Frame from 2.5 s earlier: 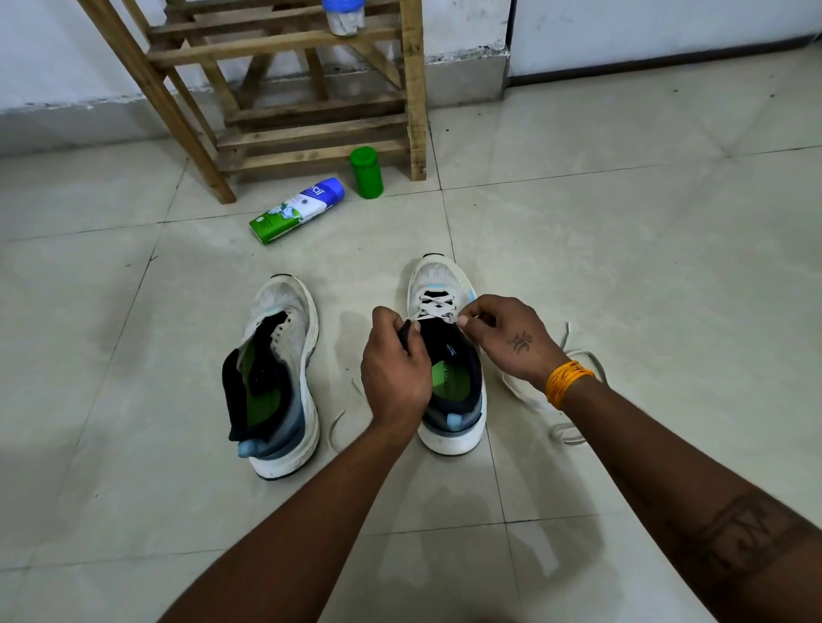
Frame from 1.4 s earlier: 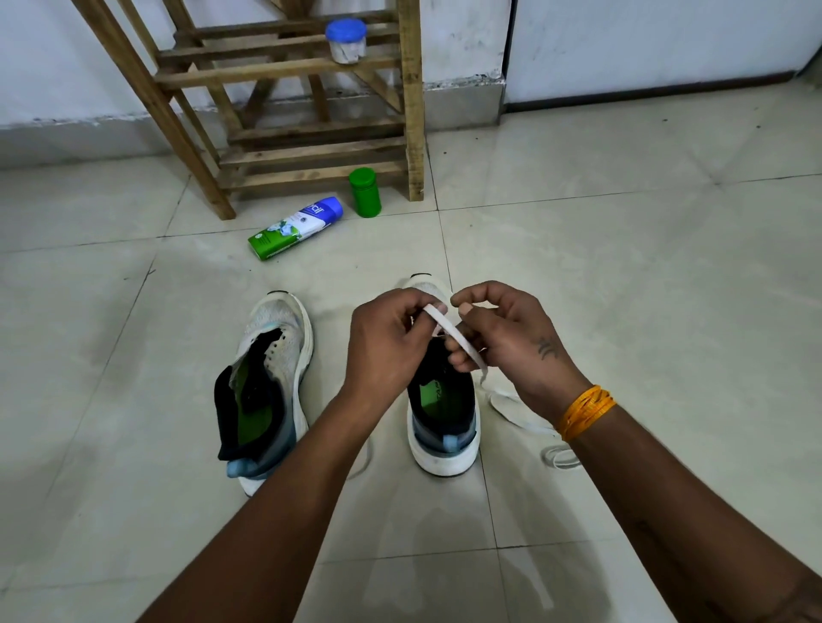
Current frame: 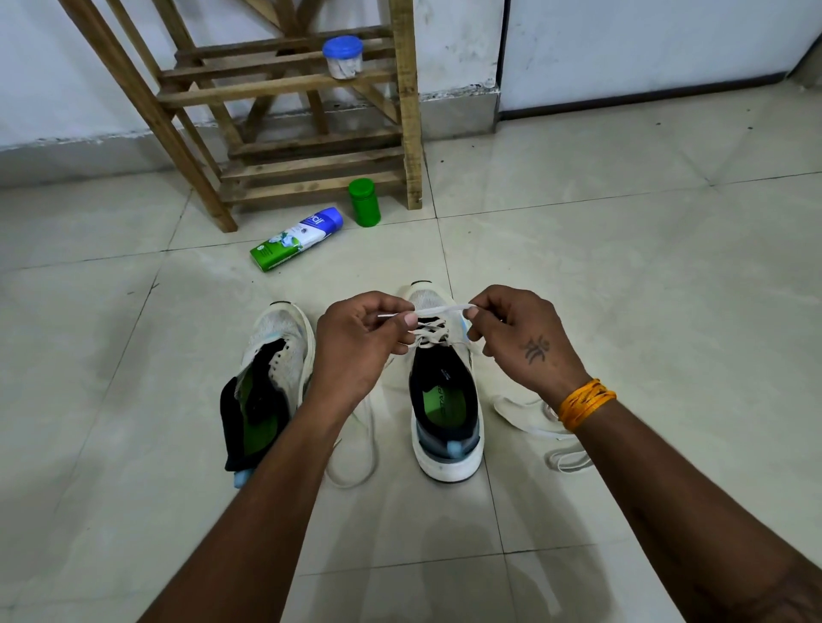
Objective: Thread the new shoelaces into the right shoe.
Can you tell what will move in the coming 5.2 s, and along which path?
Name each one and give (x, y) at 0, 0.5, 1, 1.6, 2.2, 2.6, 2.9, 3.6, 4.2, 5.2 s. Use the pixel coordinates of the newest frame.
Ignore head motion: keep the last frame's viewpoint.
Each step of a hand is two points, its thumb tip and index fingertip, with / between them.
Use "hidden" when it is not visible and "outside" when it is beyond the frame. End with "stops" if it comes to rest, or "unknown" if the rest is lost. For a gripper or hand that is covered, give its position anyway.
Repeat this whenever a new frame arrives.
white shoelace: (434, 315) (436, 327) (427, 334) (422, 335) (426, 332) (426, 333) (430, 329) (431, 339) (427, 342) (430, 346)
left hand: (410, 317)/(409, 314) (431, 329)/(429, 329) (415, 357)/(415, 359) (412, 360)/(410, 358) (412, 360)/(413, 357) (419, 360)/(424, 359) (420, 361)/(426, 351) (379, 373)/(383, 386) (386, 377)/(381, 381) (384, 370)/(383, 375)
right hand: (472, 308)/(469, 322) (435, 333)/(426, 324) (439, 336)/(437, 344) (429, 349)/(431, 360) (428, 345)/(437, 359) (431, 347)/(445, 364) (430, 349)/(441, 370) (463, 363)/(468, 357) (457, 363)/(466, 366) (460, 362)/(469, 366)

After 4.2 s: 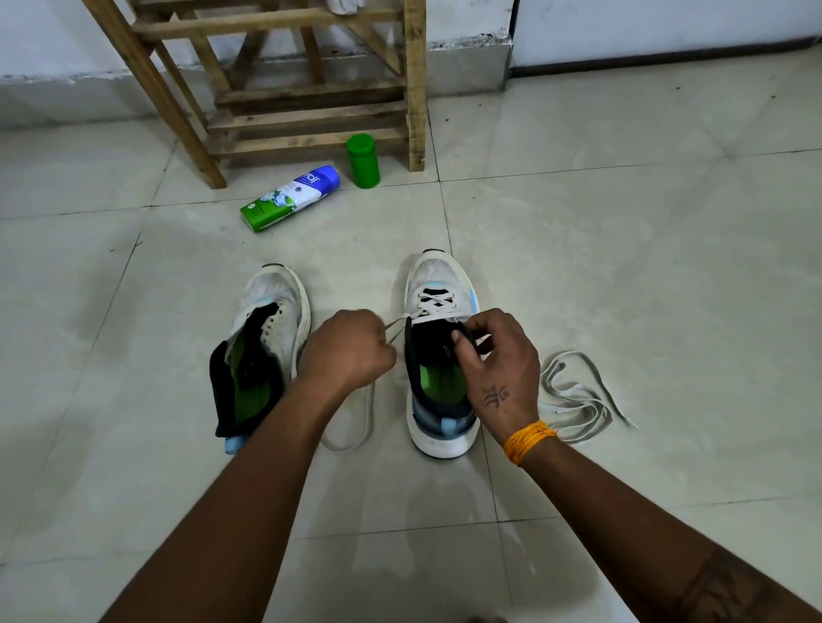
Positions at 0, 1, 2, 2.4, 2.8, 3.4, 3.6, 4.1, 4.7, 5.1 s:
white shoelace: (428, 310) (430, 314) (425, 314) (429, 309) (412, 305) (374, 282) (369, 261) (371, 284) (378, 311) (443, 300)
left hand: (384, 344)/(378, 348) (382, 337)/(381, 342) (395, 327)/(395, 331) (421, 299)/(417, 305) (396, 273)/(403, 276) (352, 196)/(372, 198) (360, 205)/(379, 206) (370, 212)/(391, 215) (384, 234)/(392, 237) (444, 317)/(450, 314)
right hand: (459, 332)/(468, 335) (462, 331)/(472, 336) (460, 333)/(470, 338) (460, 334)/(470, 338) (452, 329)/(467, 338) (386, 313)/(400, 328) (368, 276)/(366, 296) (371, 323)/(368, 348) (384, 352)/(379, 369) (450, 337)/(464, 329)

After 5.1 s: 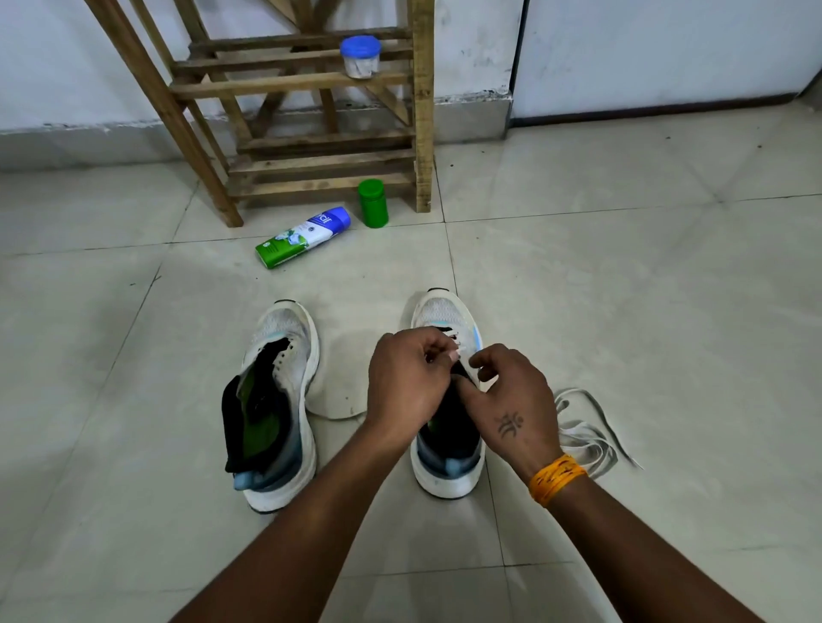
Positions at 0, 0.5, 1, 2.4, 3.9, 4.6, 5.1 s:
left hand: (451, 355)/(457, 353) (443, 370)/(447, 372) (452, 376)/(454, 373) (426, 363)/(403, 376) (408, 368)/(397, 375) stops
right hand: (457, 375)/(470, 367) (466, 373)/(463, 371) (462, 384)/(462, 369) (498, 358)/(491, 368) (474, 364)/(480, 366) (513, 376)/(517, 369) (487, 366)/(486, 355)

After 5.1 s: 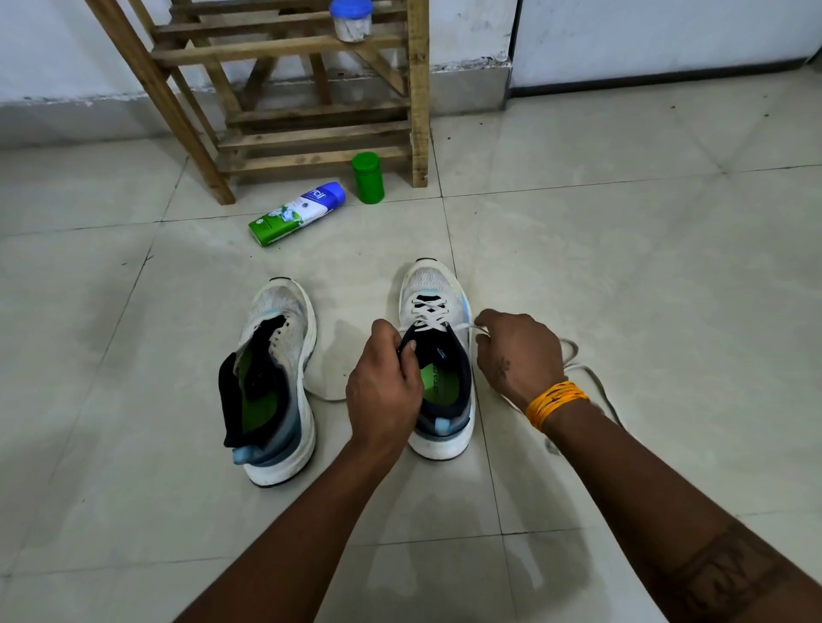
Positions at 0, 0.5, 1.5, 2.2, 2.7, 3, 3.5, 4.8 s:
white shoelace: (439, 321) (437, 317) (446, 323) (436, 289) (438, 291) (438, 298) (435, 309) (423, 308)
left hand: (406, 343)/(393, 351) (405, 343)/(395, 348) (432, 285)/(436, 290) (413, 270)/(419, 270) (425, 287)/(426, 282) (424, 297)/(422, 294) (423, 307)/(425, 304) (397, 339)/(405, 335)
right hand: (484, 339)/(483, 329) (488, 327)/(490, 327) (445, 296)/(430, 298) (467, 303)/(466, 310) (454, 293)/(449, 292) (459, 291)/(456, 298) (442, 308)/(443, 287) (426, 328)/(424, 339)

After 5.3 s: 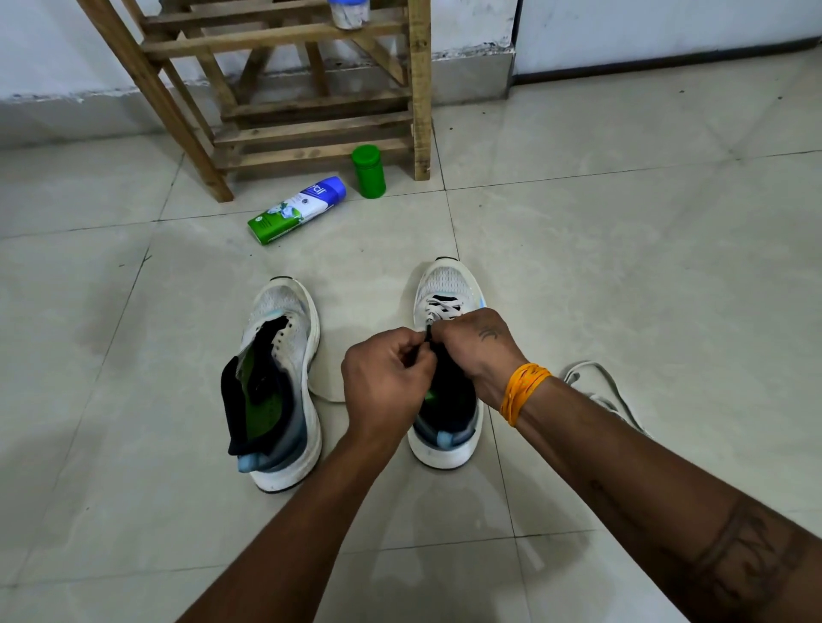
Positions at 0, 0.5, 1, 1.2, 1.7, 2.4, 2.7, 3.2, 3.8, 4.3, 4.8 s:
white shoelace: (441, 312) (438, 308) (440, 314) (443, 316) (443, 318) (440, 319) (437, 319) (438, 320) (425, 322) (412, 327) (413, 317)
left hand: (428, 350)/(434, 348) (411, 334)/(419, 332) (379, 355)/(391, 355) (406, 340)/(414, 338) (372, 380)/(368, 376) (398, 359)/(395, 355) (381, 360)/(371, 367) (390, 323)/(404, 319) (406, 311)/(399, 328) (429, 256)/(427, 295) (411, 234)/(407, 278)
right hand: (435, 338)/(444, 341) (422, 334)/(427, 341) (463, 344)/(479, 345) (461, 346)/(473, 344) (472, 341)/(479, 344) (473, 342)/(480, 342) (475, 343)/(481, 344) (472, 341)/(479, 345) (472, 342)/(478, 346) (425, 279)/(428, 296) (433, 279)/(430, 288)

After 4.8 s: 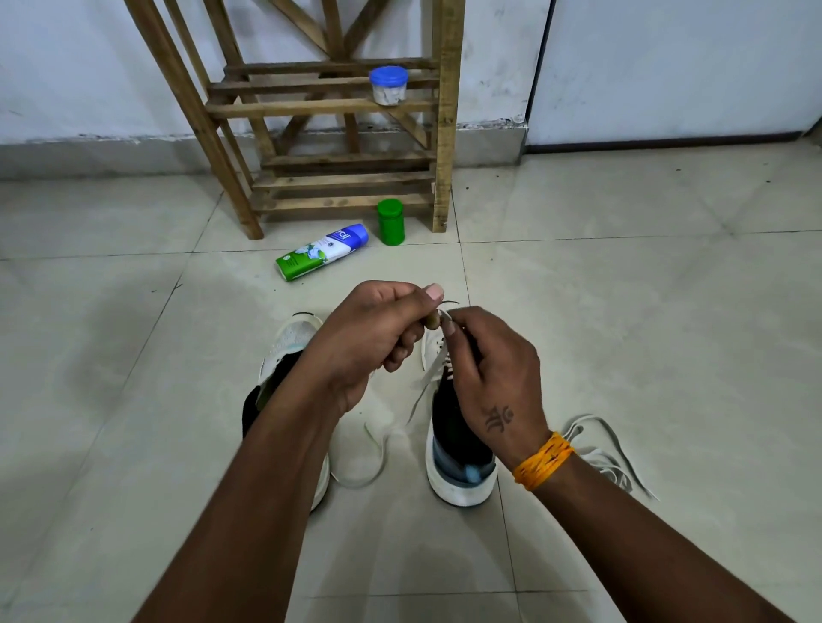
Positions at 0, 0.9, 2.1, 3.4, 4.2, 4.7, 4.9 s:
white shoelace: (434, 360) (432, 323) (461, 351) (459, 350) (456, 349) (455, 345) (460, 370)
left hand: (437, 286)/(431, 325) (418, 326)/(449, 318) (464, 377)/(466, 387) (463, 381)/(465, 383) (464, 385)/(466, 383) (477, 372)/(476, 381) (473, 376)/(470, 361)
right hand: (452, 326)/(448, 333) (455, 339)/(433, 332) (491, 383)/(480, 380) (487, 391)/(479, 377) (484, 390)/(476, 381) (494, 377)/(487, 372) (490, 369)/(484, 374)

